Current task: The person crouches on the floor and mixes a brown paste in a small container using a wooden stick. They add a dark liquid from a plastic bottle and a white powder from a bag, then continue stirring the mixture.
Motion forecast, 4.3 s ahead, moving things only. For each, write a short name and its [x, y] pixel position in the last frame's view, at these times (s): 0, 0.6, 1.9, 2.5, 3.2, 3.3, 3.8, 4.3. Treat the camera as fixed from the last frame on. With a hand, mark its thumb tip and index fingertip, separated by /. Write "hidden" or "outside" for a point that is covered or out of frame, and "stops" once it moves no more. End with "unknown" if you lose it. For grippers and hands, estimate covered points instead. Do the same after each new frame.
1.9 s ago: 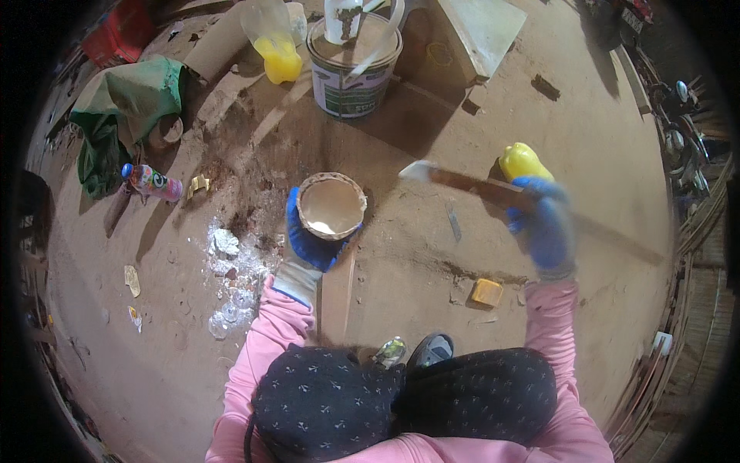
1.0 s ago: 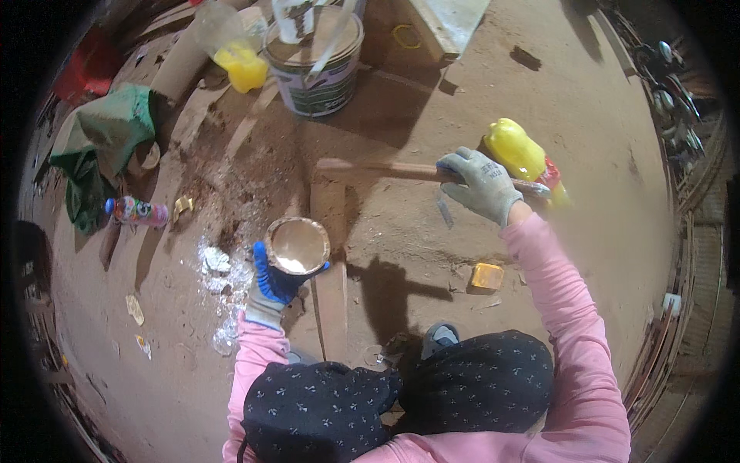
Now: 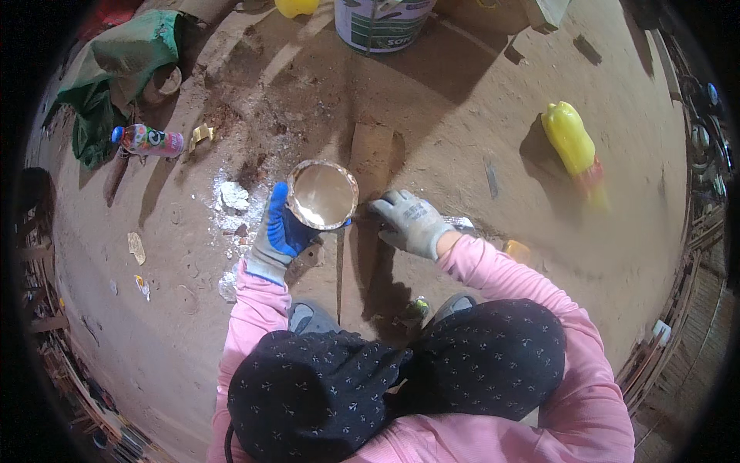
small crusty round mixing container: [321, 196] [318, 187] [375, 162] stops
small labeled plastic bottle of dark liquid: [150, 140] [150, 140] [150, 140] [150, 137] [239, 141] [252, 140] [293, 160] [291, 218]
blue bottle cap: [118, 134] [118, 134] [118, 134] [124, 129] [220, 111] [237, 113] [326, 116] [338, 211]
left hand: [274, 182]/[314, 172] [281, 165]/[325, 163] [335, 164]/[330, 131] [163, 126]/[135, 138] [268, 153]/[235, 109] [276, 159]/[255, 112] [323, 193]/[310, 127] [323, 284]/[345, 185]
right hand: [388, 234]/[376, 205] [392, 219]/[384, 186] [418, 180]/[407, 144] [440, 129]/[424, 81] [259, 135]/[264, 93] [271, 133]/[285, 97] [315, 154]/[331, 94] [297, 214]/[366, 165]

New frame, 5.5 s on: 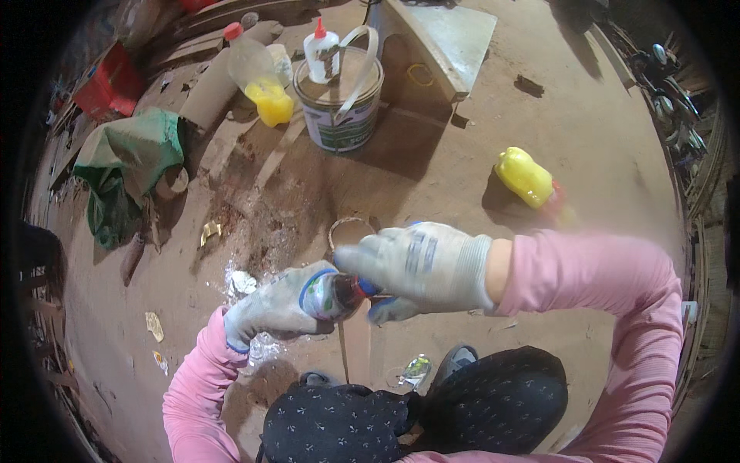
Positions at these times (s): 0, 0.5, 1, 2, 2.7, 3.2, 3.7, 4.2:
small labeled plastic bottle of dark liquid: [331, 295] [324, 286] [329, 281] [324, 287] [311, 263] [317, 257] [320, 255] [321, 252]
blue bottle cap: [369, 285] [347, 274] [362, 262] [365, 261] [433, 253] [450, 247] [462, 242] [468, 240]
left hand: [327, 333]/[335, 288] [326, 321]/[332, 277] [327, 315]/[332, 275] [315, 320]/[323, 281] [292, 288]/[288, 255] [294, 283]/[292, 250] [294, 281]/[292, 245] [293, 274]/[292, 243]
right hand: [368, 301]/[359, 272] [383, 289]/[356, 281] [374, 288]/[373, 266] [392, 290]/[374, 273] [420, 285]/[425, 256] [426, 276]/[432, 250] [430, 272]/[436, 246] [433, 270]/[438, 244]

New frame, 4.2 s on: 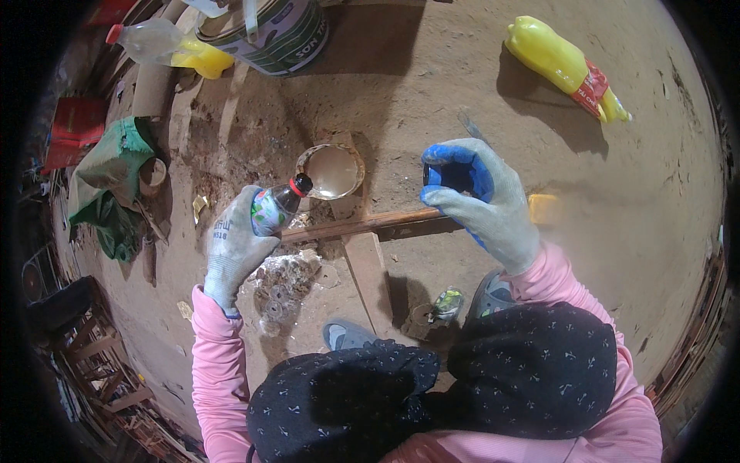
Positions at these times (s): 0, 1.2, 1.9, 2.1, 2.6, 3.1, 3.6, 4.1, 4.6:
small labeled plastic bottle of dark liquid: [275, 208] [279, 203] [281, 200] [281, 200] [281, 200] [274, 197] [273, 211] [270, 211] [280, 232]
blue bottle cap: [431, 176] [433, 176] [432, 176] [432, 176] [432, 176] [434, 172] [315, 163] [259, 194] [264, 219]
left hand: [272, 232]/[262, 197] [278, 229]/[266, 192] [279, 229]/[269, 192] [279, 228]/[267, 193] [281, 229]/[270, 193] [288, 222]/[271, 181] [298, 238]/[281, 192] [296, 229]/[283, 187] [295, 273]/[304, 224]
right hand: [429, 198]/[431, 158] [430, 198]/[433, 158] [429, 199]/[433, 157] [428, 198]/[433, 157] [429, 198]/[432, 158] [431, 195]/[434, 153] [323, 186]/[306, 147] [283, 200]/[249, 181] [310, 217]/[272, 221]

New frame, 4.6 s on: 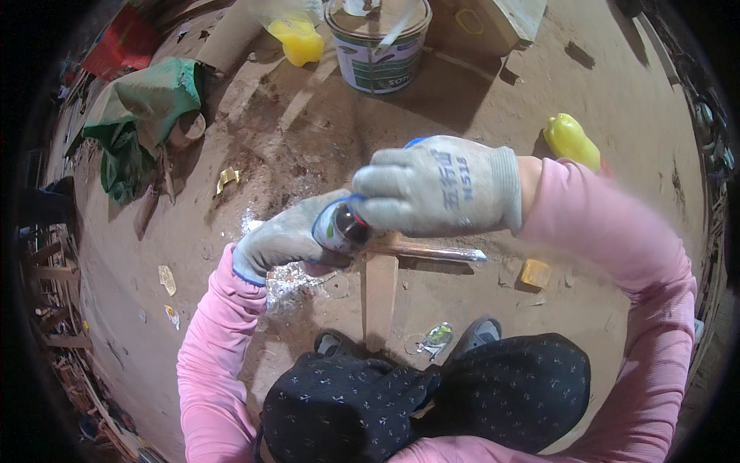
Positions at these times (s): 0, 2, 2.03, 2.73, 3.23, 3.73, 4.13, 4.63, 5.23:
small labeled plastic bottle of dark liquid: [341, 227] [332, 269] [329, 263] [314, 154] [322, 150] [320, 105] [299, 58] stops
blue bottle cap: [358, 207] hidden hidden [241, 137] [272, 141] [320, 80] [284, 29] [276, 21] [276, 21]
left hand: [347, 268]/[363, 227] [329, 322]/[397, 269] [330, 315]/[394, 260] [337, 185]/[331, 134] [336, 181]/[338, 126] [331, 115]/[311, 80] [322, 64]/[289, 48] [325, 163]/[314, 139] [360, 207]/[361, 181]
right hand: [399, 220]/[369, 211] [421, 295]/[400, 273] [419, 276]/[396, 259] [404, 134]/[371, 99] [382, 142]/[381, 107] [373, 83]/[381, 132] [462, 162]/[449, 177] [433, 193]/[433, 180] [419, 181]/[406, 174]

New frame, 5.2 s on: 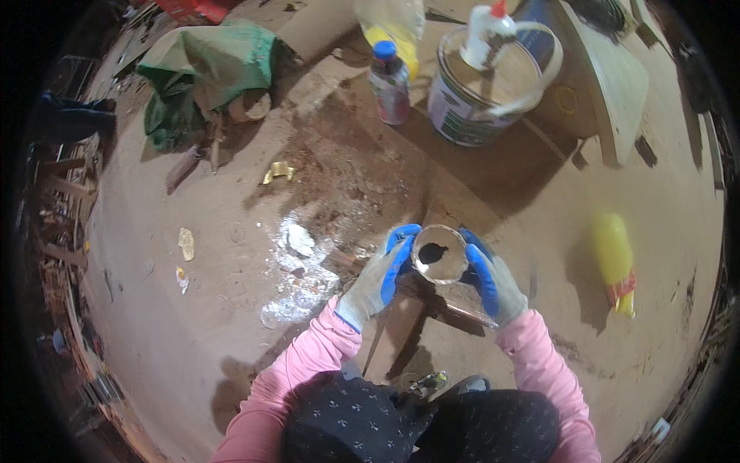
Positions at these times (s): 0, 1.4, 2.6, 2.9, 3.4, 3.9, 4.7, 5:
small crusty round mixing container: [439, 255] hidden hidden outside hidden hidden hidden hidden

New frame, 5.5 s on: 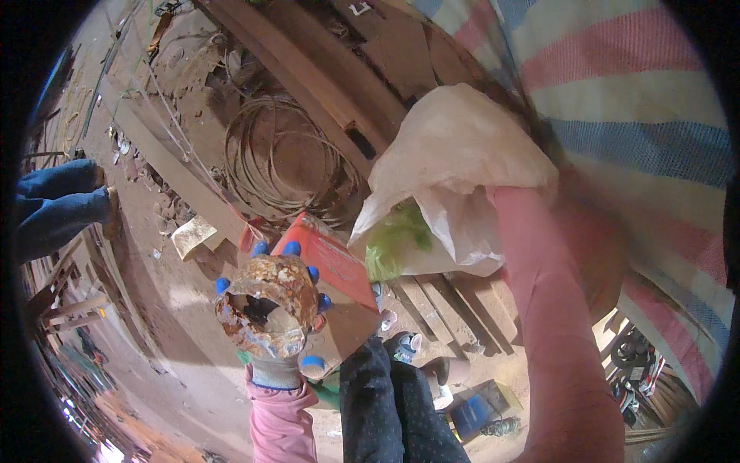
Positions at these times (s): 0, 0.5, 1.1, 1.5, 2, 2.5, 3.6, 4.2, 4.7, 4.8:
small crusty round mixing container: [267, 306] [262, 307] [260, 310] [252, 316] [249, 315] [257, 315] [379, 270] [398, 243] [424, 244] [426, 245]
small round sanding disc scoop: hidden hidden hidden hidden hidden hidden [487, 202] [499, 208] [485, 264] [483, 272]
left hand: [218, 287]/[260, 244] [214, 283]/[255, 241] [211, 288]/[248, 245] [204, 295]/[239, 253] [203, 297]/[234, 255] [209, 291]/[247, 249] [334, 246]/[367, 225] [348, 218]/[380, 205] [390, 209]/[416, 204] [393, 211]/[419, 206]
right hand: [485, 149]/[488, 145] [487, 149]/[489, 146] [479, 147]/[481, 144] [486, 149]/[487, 147] [487, 151]/[488, 149] [486, 148]/[485, 144] [505, 214]/[503, 211] [520, 221]/[510, 213] [519, 259]/[504, 242] [513, 265]/[499, 245]

